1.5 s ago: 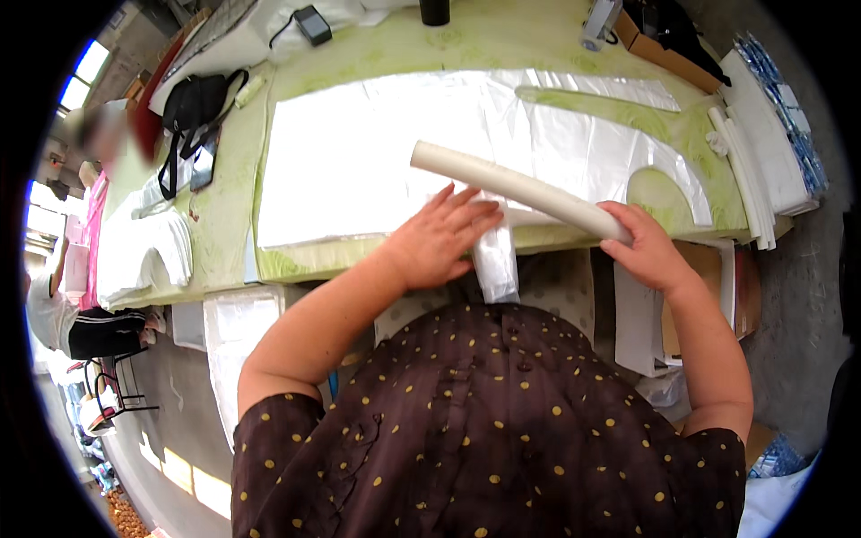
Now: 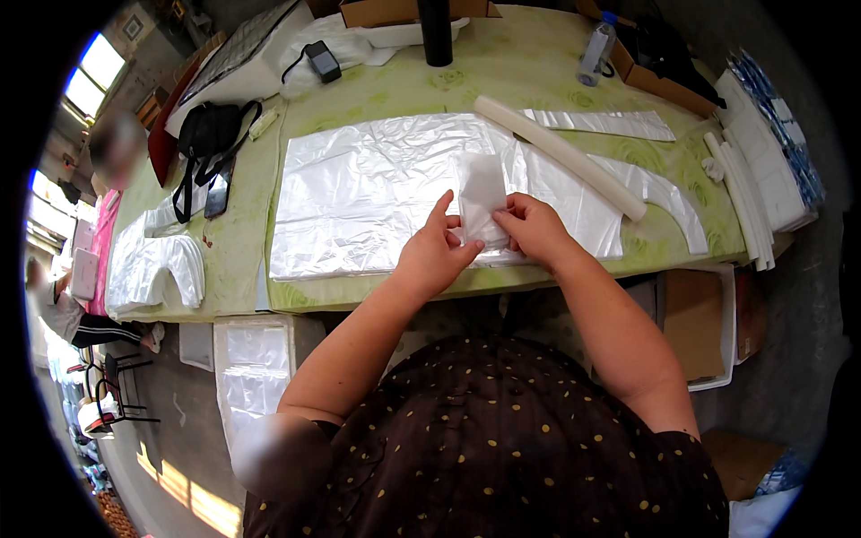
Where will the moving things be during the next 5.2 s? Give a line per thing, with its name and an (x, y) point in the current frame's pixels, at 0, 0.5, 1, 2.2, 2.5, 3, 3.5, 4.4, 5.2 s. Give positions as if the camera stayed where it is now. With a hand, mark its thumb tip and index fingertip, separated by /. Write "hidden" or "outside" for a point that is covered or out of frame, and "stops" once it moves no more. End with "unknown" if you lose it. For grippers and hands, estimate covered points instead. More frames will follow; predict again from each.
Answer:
thin translucent plastic apron: (482, 204) (497, 283) (502, 232) (496, 262) (493, 264) (500, 232) (500, 212) (505, 214) (491, 317)
left hand: (474, 243)/(450, 198) (480, 269)/(490, 241) (469, 254)/(470, 241) (487, 306)/(506, 242) (473, 291)/(501, 244) (482, 232)/(478, 206) (477, 221)/(470, 181) (501, 277)/(510, 239) (468, 298)/(473, 287)
right hand: (493, 218)/(492, 218) (499, 286)/(476, 263) (501, 243)/(498, 234) (505, 284)/(512, 267) (527, 274)/(515, 255) (518, 238)/(523, 228) (522, 233)/(531, 210) (514, 234)/(517, 207) (504, 298)/(509, 280)

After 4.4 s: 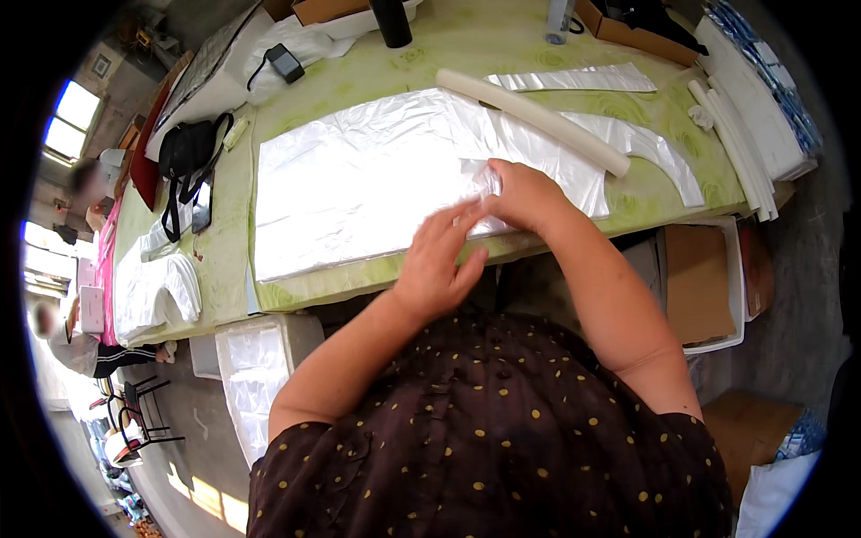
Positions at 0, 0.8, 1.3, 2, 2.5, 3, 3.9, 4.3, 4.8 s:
white plastic tube: (538, 117) (538, 117) (538, 117) (538, 117) (538, 117) (531, 114) (507, 183) (501, 182) (492, 188)
thin translucent plastic apron: (480, 186) (475, 293) (392, 290) (261, 343) hidden hidden hidden hidden hidden
left hand: (479, 251)/(482, 210) (449, 276)/(455, 265) (375, 300)/(373, 289) (264, 346)/(261, 334) (271, 336)/(265, 324) (305, 240)/(292, 219) (270, 255)/(250, 245) (277, 242)/(249, 213) (523, 224)/(520, 186)
right hand: (490, 204)/(492, 176) (486, 272)/(489, 253) (478, 286)/(473, 270) (478, 297)/(474, 286) (545, 238)/(543, 225) (606, 169)/(603, 137) (534, 267)/(536, 242) (526, 270)/(533, 231) (574, 258)/(590, 219)

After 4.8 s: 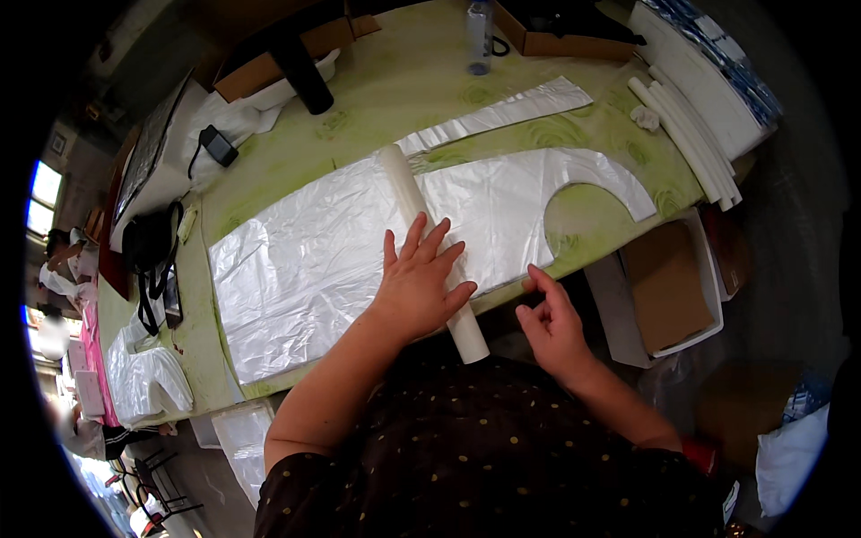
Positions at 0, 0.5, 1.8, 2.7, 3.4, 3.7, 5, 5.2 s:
white plastic tube: (430, 253) (431, 255) (431, 255) (415, 260) (381, 277) (379, 276) (373, 278) (348, 286)
thin translucent plastic apron: (383, 242) (394, 248) (390, 246) (410, 244) (377, 238) (375, 236) (376, 250) (354, 250)
left hand: (464, 287)/(457, 247) (503, 248)/(494, 241) (270, 270)/(270, 270) (390, 256)/(396, 232) (394, 288)/(381, 246) (389, 292)/(376, 249) (337, 349)/(334, 339) (356, 331)/(359, 312)
right hand: (519, 313)/(531, 269) (545, 309)/(539, 292) (635, 196)/(634, 181) (435, 320)/(418, 305) (392, 207)/(392, 173) (558, 119)/(582, 111) (397, 357)/(382, 328) (381, 378)/(364, 357)

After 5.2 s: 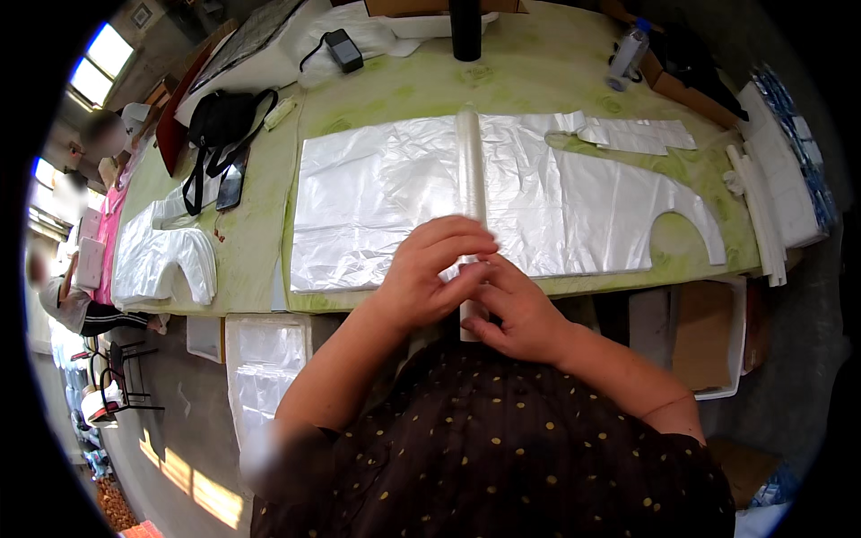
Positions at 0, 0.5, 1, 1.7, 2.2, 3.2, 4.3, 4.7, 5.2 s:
white plastic tube: (472, 222) (385, 220) (305, 219) (431, 217) (522, 243) (591, 336) (584, 165) (613, 171) (613, 171)
thin translucent plastic apron: (472, 195) (389, 203) (307, 198) (426, 194) (517, 229) (515, 219) (526, 273) (522, 266) (515, 218)
left hand: (474, 267)/(490, 247) (402, 228)/(391, 202) (347, 209)/(304, 180) (419, 175)/(447, 185) (517, 187)/(510, 153) (477, 144)/(472, 146) (508, 304)/(545, 286) (517, 283)/(531, 241) (511, 255)/(505, 197)
right hand: (473, 326)/(465, 298) (506, 339)/(504, 331) (523, 337)/(520, 329) (479, 337)/(479, 262) (545, 341)/(539, 278) (631, 433)/(629, 396) (634, 216)/(641, 187) (546, 289)/(541, 262) (530, 239)/(537, 222)

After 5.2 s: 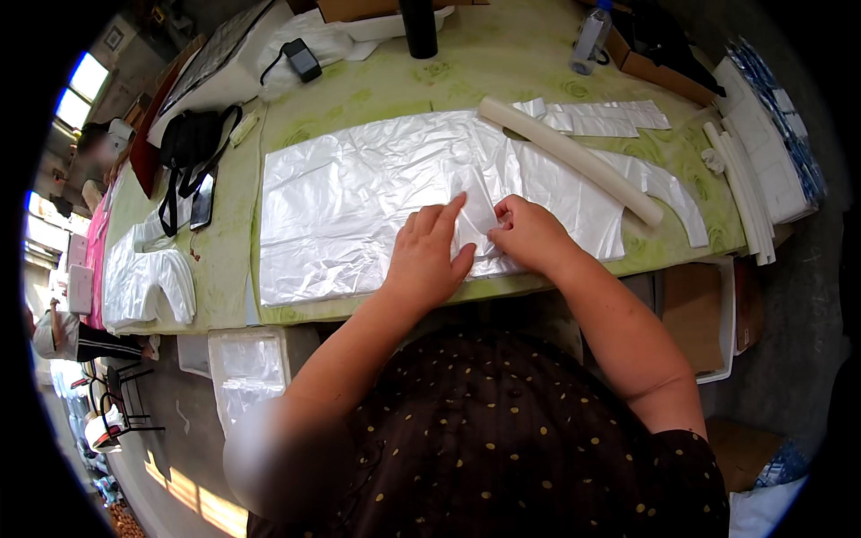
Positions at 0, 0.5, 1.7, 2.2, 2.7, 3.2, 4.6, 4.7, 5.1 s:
thin translucent plastic apron: (475, 215) (480, 265) (469, 236) (467, 229) (475, 321) (476, 325) (269, 358) hidden hidden
left hand: (473, 254)/(461, 195) (463, 301)/(483, 254) (476, 273)/(473, 227) (465, 341)/(465, 314) (473, 303)/(486, 298) (448, 306)/(452, 307) (274, 363)/(270, 349) (272, 361)/(268, 350) (316, 322)/(315, 315)
right hand: (493, 235)/(500, 217) (506, 296)/(508, 268) (494, 237)/(498, 221) (492, 242)/(474, 200) (496, 321)/(492, 288) (490, 313)/(489, 296) (528, 283)/(525, 278) (569, 250)/(568, 237) (627, 230)/(624, 191)

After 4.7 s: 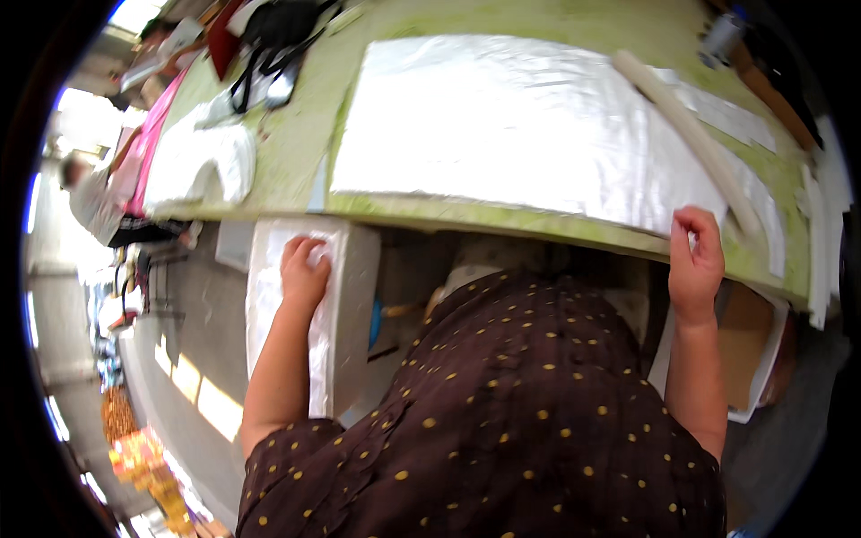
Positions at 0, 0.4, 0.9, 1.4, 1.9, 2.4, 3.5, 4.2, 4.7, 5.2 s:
white plastic tube: (694, 134) (693, 141) (621, 178) (621, 179) (621, 179) (621, 179) (615, 176) (547, 163) stops
thin translucent plastic apron: (545, 124) (545, 124) (545, 124) (560, 140) (569, 142) (544, 142) (590, 159) (534, 130) (539, 132) (543, 124)
left hand: (322, 258)/(321, 245) (389, 222)/(392, 214) (633, 239)/(645, 212) (671, 220)/(669, 203) (702, 192)/(692, 172) (465, 79)/(465, 73) (623, 152)/(626, 136) (573, 189)/(580, 146) (570, 191)/(582, 151) (564, 182)/(577, 142)
right hand: (677, 226)/(681, 212) (724, 231)/(732, 193) (621, 272)/(654, 231) (647, 274)/(647, 249) (716, 186)/(736, 154) (693, 242)/(709, 214) (614, 235)/(616, 215) (580, 103)/(590, 82) (774, 183)/(791, 183) (613, 103)/(629, 75)

